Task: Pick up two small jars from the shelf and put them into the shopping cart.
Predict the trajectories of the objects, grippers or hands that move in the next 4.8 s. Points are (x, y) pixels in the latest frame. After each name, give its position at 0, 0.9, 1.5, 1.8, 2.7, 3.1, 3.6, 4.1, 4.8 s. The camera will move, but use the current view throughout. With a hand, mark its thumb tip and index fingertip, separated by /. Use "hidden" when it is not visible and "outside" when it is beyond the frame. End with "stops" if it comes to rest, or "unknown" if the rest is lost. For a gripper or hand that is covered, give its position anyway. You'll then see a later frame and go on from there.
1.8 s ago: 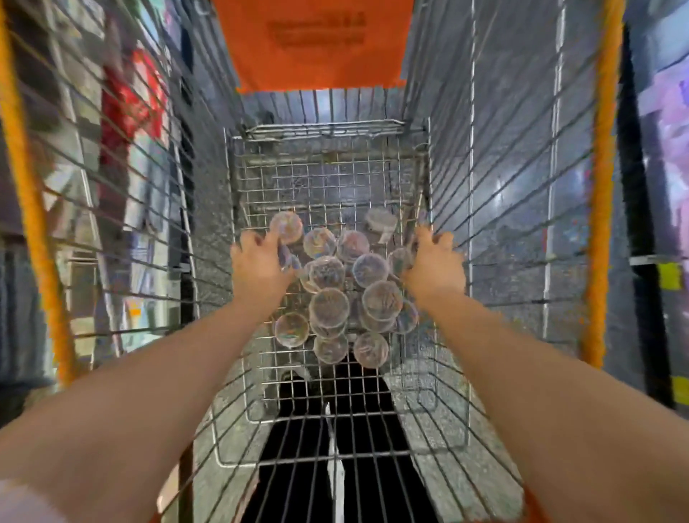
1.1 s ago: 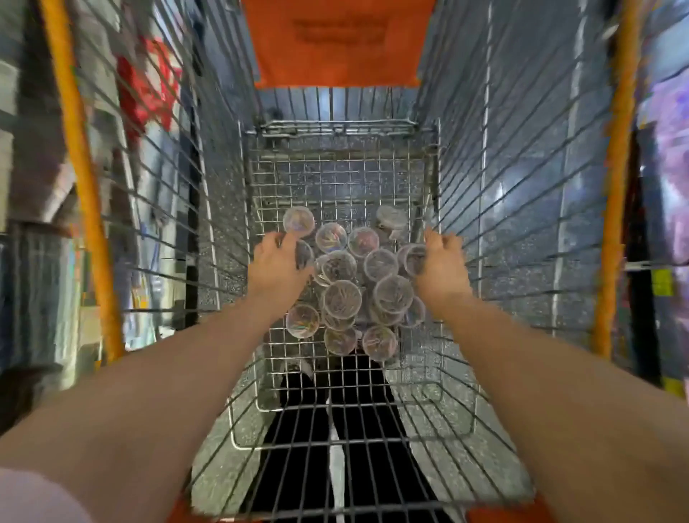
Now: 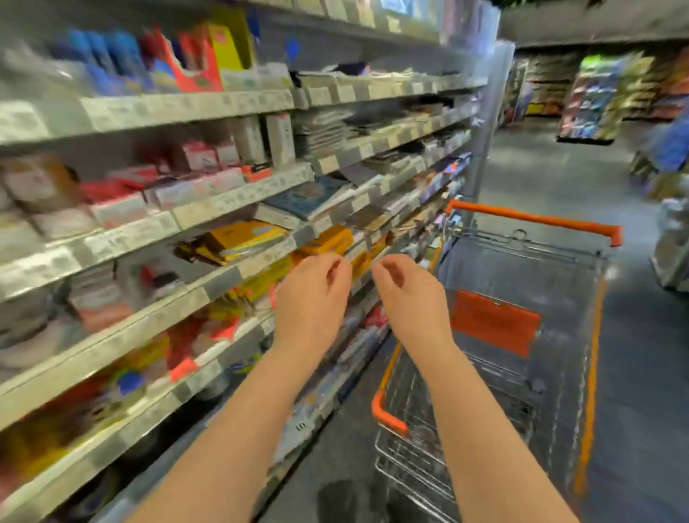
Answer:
small clear jar of clips: hidden hidden outside outside outside outside (305, 205) (460, 314) (427, 411)
small clear jar of clips: hidden hidden outside outside outside outside (367, 221) (505, 345) (483, 469)
left hand: (345, 257)/(348, 272) outside outside outside outside outside (329, 216)/(310, 189) (471, 319)/(458, 306) (434, 421)/(427, 407)
right hand: (373, 260)/(369, 268) outside outside outside outside outside (333, 229)/(364, 189) (491, 338)/(509, 327) (471, 453)/(502, 468)

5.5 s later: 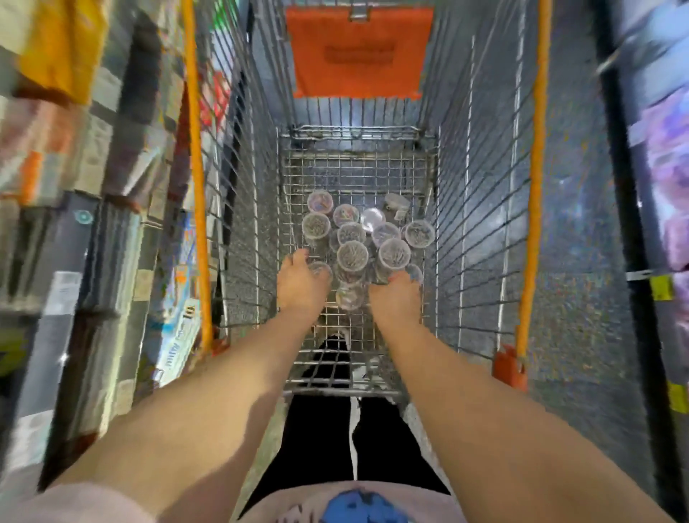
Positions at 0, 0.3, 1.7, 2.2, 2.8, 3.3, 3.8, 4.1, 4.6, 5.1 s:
small clear jar of clips: (394, 280) hidden hidden hidden hidden hidden hidden (385, 298) stops
small clear jar of clips: hidden hidden hidden hidden hidden hidden hidden (233, 101) (340, 222) (345, 193)
small clear jar of clips: hidden hidden hidden hidden hidden hidden hidden (461, 91) (432, 235) (395, 199)
left hand: (325, 268)/(306, 251) (283, 270)/(285, 268) unknown
right hand: (373, 286)/(379, 288) (330, 271)/(325, 267) unknown

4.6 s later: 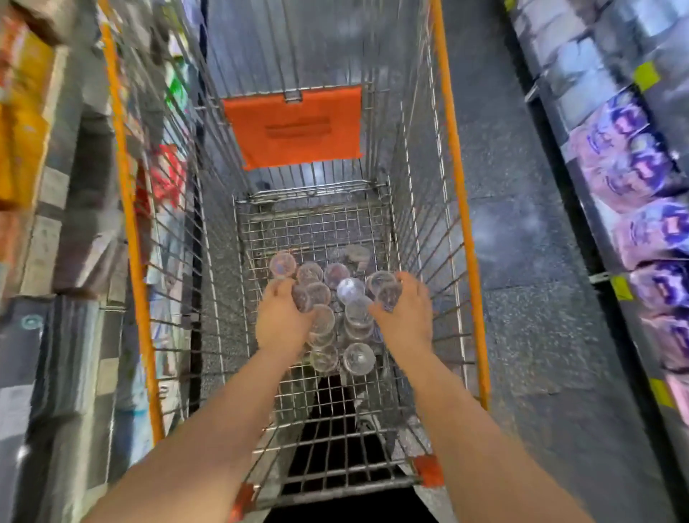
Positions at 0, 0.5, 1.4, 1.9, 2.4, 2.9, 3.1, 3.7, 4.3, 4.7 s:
small clear jar of clips: (298, 297) (304, 257) hidden hidden hidden hidden hidden hidden hidden hidden
small clear jar of clips: (389, 295) (353, 255) hidden hidden hidden hidden hidden hidden hidden hidden
left hand: (322, 306)/(294, 281) (311, 267)/(299, 243) (303, 252)/(300, 242) unknown
right hand: (371, 296)/(397, 270) (343, 259)/(358, 241) (322, 264)/(323, 254) unknown

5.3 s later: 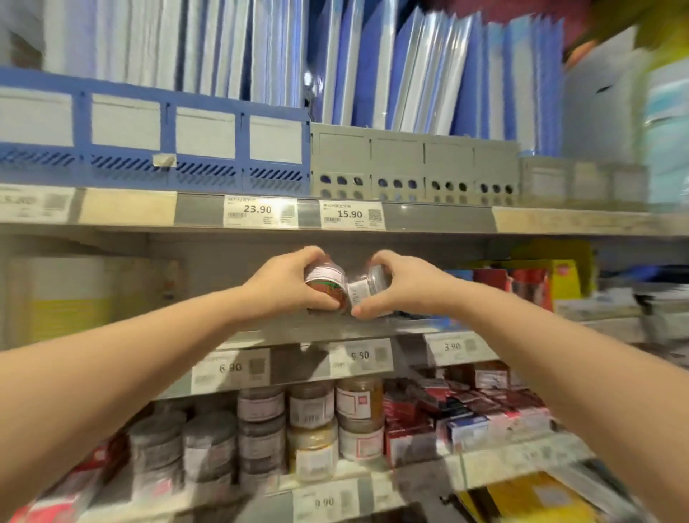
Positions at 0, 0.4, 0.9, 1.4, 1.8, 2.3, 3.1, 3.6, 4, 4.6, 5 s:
small jar of colored clips: (326, 285) (579, 433) hidden hidden hidden hidden hidden hidden hidden hidden hidden
small clear jar of clips: (367, 287) outside hidden hidden hidden hidden hidden hidden hidden hidden hidden
left hand: (339, 304)/(332, 264) (631, 483)/(572, 392) unknown
right hand: (348, 309)/(365, 263) (651, 514)/(670, 392) unknown

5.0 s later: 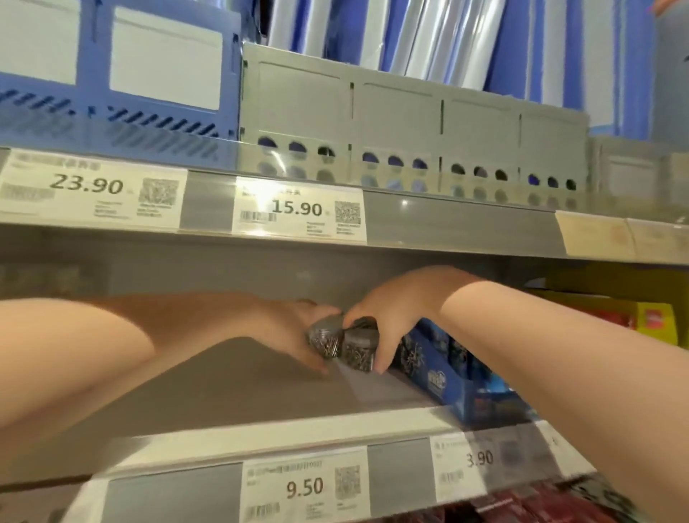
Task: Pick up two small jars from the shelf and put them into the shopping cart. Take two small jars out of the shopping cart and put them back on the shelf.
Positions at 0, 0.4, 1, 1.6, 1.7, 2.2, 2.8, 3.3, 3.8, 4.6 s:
small jar of silver clips: (361, 345) (363, 340) (409, 340) hidden hidden hidden hidden hidden hidden hidden
left hand: (336, 385)/(348, 320) (321, 366)/(329, 332) (357, 382)/(363, 314) unknown
right hand: (372, 370)/(338, 327) (369, 364)/(351, 324) (393, 390)/(407, 284) unknown

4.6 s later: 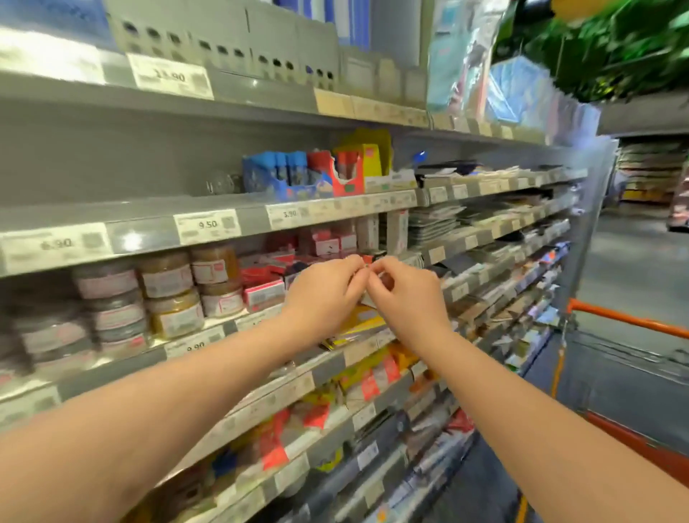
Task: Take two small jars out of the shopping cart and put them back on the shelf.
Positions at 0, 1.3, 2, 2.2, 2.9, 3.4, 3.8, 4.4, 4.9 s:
small jar of silver clips: (219, 184) (219, 184) (210, 185) (193, 184) (183, 173) (365, 170) (551, 247) (624, 483) outside
small jar of silver clips: (237, 182) (237, 182) (237, 183) (232, 184) (224, 162) (401, 187) (598, 269) outside outside
left hand: (369, 264)/(362, 277) (216, 200)/(214, 163) (209, 183)/(209, 166) (192, 184)/(193, 174) (185, 176)/(183, 165) (369, 178)/(364, 147) (554, 256)/(552, 224) (633, 495)/(621, 476) outside
right hand: (370, 269)/(367, 276) (231, 190)/(218, 173) (235, 191)/(237, 184) (230, 185)/(217, 177) (222, 172)/(211, 143) (405, 196)/(393, 154) (593, 282)/(598, 239) outside outside

